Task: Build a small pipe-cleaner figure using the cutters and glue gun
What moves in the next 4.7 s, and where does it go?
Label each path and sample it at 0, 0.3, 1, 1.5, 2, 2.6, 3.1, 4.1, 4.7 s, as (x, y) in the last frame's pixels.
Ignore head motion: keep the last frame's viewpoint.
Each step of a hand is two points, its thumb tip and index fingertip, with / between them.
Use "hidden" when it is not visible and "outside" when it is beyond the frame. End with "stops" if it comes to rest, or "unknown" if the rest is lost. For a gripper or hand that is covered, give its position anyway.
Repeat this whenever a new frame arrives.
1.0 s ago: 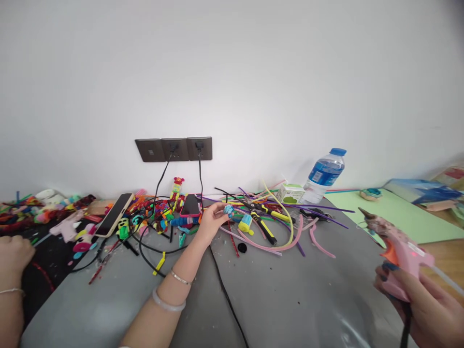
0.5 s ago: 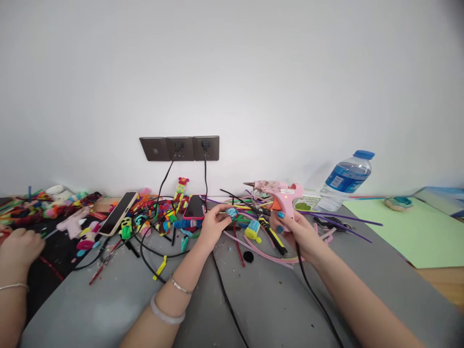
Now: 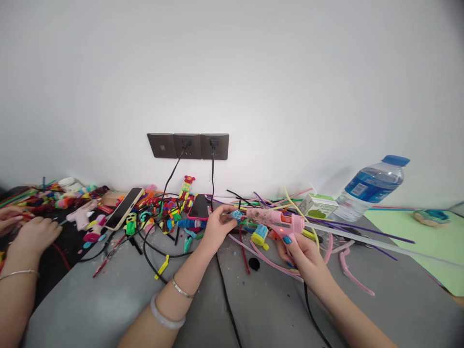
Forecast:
right hand: (283, 234)/(291, 258) (281, 237)/(288, 258) (279, 236)/(286, 257) (279, 236)/(277, 253) (280, 236)/(282, 252) (281, 236)/(286, 254) (280, 237)/(286, 255) (281, 238)/(289, 257) (284, 236)/(291, 258)

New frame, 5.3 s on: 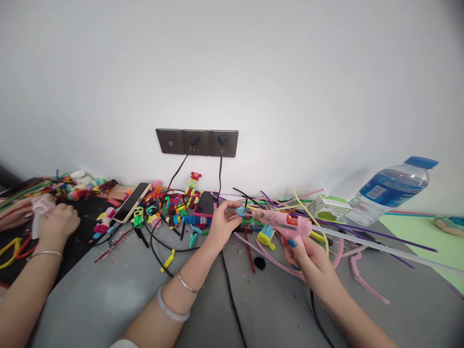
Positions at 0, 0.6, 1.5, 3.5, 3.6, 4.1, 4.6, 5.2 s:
pink hot glue gun: (286, 223) (284, 224) (284, 224) (452, 330) (449, 330) stops
small light-blue pipe-cleaner piece: (241, 211) (240, 211) (241, 210) (257, 221) stops
small black pipe-cleaner coil: (260, 263) (260, 263) (260, 263) (260, 263) (260, 263) (260, 263) (264, 253) (275, 210)
left hand: (242, 219)/(239, 208) (244, 218)/(239, 208) (244, 218)/(239, 208) (260, 226)/(253, 216) (260, 226)/(253, 216) (258, 225)/(252, 215) (257, 223)/(252, 214) (257, 224)/(255, 212)
right hand: (289, 238)/(296, 259) (287, 239)/(296, 259) (286, 240)/(296, 260) outside outside (264, 267)/(258, 258) (268, 257)/(264, 252) (277, 214)/(274, 207)

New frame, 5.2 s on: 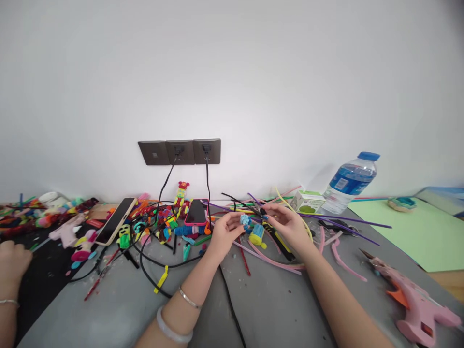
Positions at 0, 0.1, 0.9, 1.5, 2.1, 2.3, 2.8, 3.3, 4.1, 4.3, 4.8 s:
small black pipe-cleaner coil: (262, 211) (261, 210) (254, 215) (253, 215) (252, 214) (251, 213) (251, 213) (248, 211) (252, 217) (254, 212) (250, 219)
right hand: (264, 214)/(261, 208) (263, 215)/(260, 208) (258, 218)/(251, 211) (256, 220)/(250, 209) (256, 219)/(254, 216) (255, 220)/(256, 219) (257, 219)/(257, 219) (264, 212)/(263, 216) (256, 218)/(252, 214) (258, 215)/(257, 212) (254, 222)/(251, 217)

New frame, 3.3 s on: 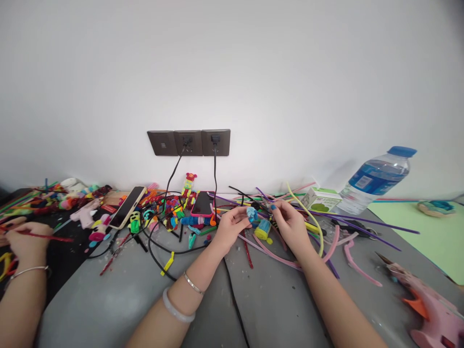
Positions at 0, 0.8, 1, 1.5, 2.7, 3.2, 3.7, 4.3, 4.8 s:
right hand: (273, 208)/(271, 212) (263, 213)/(259, 209) (266, 211)/(265, 207) (261, 217)/(259, 212) (263, 214)/(260, 210) (262, 215)/(260, 212) (262, 216)/(260, 214) (265, 213)/(262, 209) (262, 215)/(259, 212)

